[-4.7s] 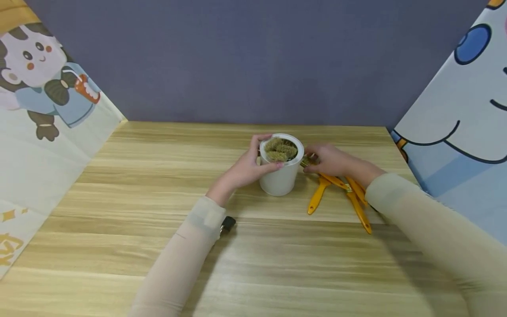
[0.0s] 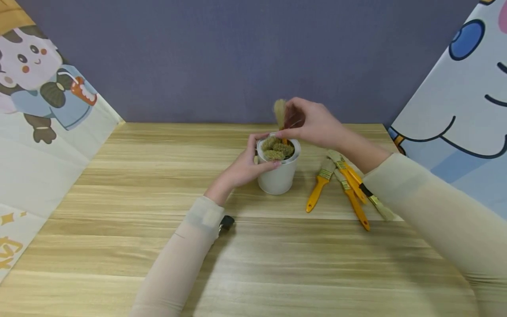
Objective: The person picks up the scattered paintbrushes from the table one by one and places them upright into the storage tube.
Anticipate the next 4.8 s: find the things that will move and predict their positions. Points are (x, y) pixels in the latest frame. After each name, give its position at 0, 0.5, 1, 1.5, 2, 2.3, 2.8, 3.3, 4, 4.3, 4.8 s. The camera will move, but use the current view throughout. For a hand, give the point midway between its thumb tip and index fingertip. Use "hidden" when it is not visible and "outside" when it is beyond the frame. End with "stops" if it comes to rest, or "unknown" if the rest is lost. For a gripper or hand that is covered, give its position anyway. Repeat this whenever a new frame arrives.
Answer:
narrow yellow-handled paintbrush: (283, 129) (279, 132) (275, 135) stops
right hand: (282, 125) (280, 131) (280, 130) (283, 124) (304, 117) (316, 125) (330, 141) (336, 152) (341, 159) stops

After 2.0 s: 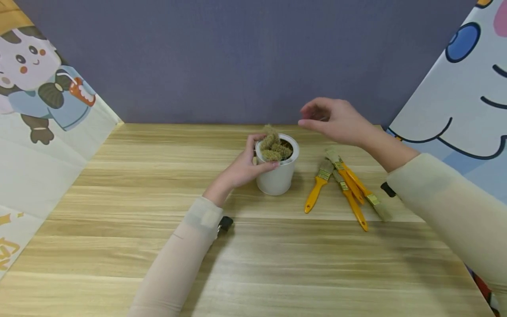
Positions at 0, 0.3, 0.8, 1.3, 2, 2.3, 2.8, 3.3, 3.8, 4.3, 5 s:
narrow yellow-handled paintbrush: (345, 177) (345, 177) (345, 177) (345, 177) (345, 177) (345, 177) (346, 178) (349, 178) (347, 177) (346, 179) (342, 166)
right hand: (302, 118) (315, 126) (329, 142) (335, 153) (339, 160) (339, 161) (339, 163) (339, 162) (336, 164) (333, 165) (333, 151)

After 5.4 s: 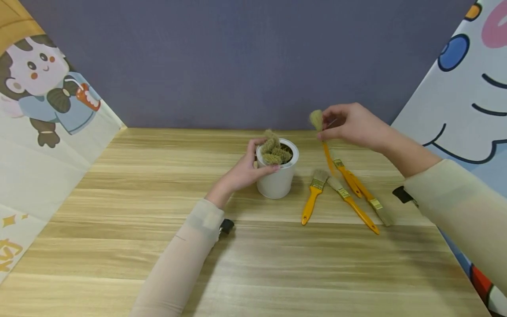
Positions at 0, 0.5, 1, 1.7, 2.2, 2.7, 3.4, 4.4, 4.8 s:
narrow yellow-handled paintbrush: (325, 144) (307, 119) (299, 105) (289, 111) (281, 134) (279, 138) (279, 136) (281, 141) (283, 141)
right hand: (320, 130) (310, 106) (303, 92) (291, 102) (281, 126) (280, 136) (280, 131) (287, 137) (290, 136)

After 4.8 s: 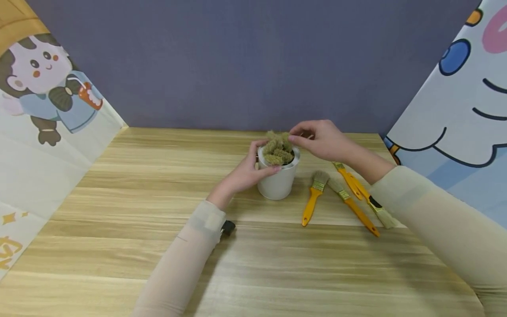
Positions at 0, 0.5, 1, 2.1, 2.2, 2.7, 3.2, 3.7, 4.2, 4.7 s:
right hand: (292, 138) (292, 138) (291, 138) (296, 132) (301, 130) (317, 138) (334, 149) (342, 158) (341, 160) (340, 162)

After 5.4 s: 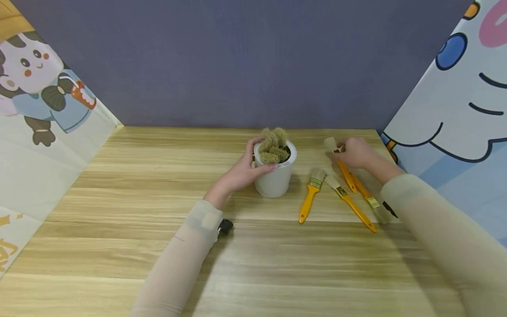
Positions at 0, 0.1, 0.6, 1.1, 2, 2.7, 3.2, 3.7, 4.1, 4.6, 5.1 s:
narrow yellow-handled paintbrush: (341, 165) (340, 161) (327, 121) (304, 102) (279, 138) stops
narrow yellow-handled paintbrush: (367, 195) (367, 195) (367, 195) (367, 195) (367, 195) (367, 195) (367, 195) (372, 199) (362, 200) (358, 202) (363, 156)
right hand: (338, 150) (337, 146) (328, 115) (307, 94) (286, 135) (336, 149) (361, 192) (372, 210) (360, 211) (361, 209) (367, 151)

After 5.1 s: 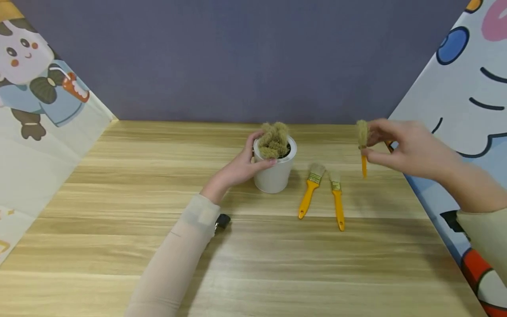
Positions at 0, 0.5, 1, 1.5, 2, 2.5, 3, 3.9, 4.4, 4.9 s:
narrow yellow-handled paintbrush: (364, 151) (335, 99) (302, 109) (289, 134) (287, 140) stops
narrow yellow-handled paintbrush: (338, 200) (338, 200) (338, 200) (338, 200) (338, 200) (338, 200) (338, 200) (338, 200) (349, 201) (350, 198)
right hand: (367, 146) (342, 86) (307, 93) (290, 125) (292, 140) (289, 133) (298, 130) (338, 173) (336, 184) (342, 179)

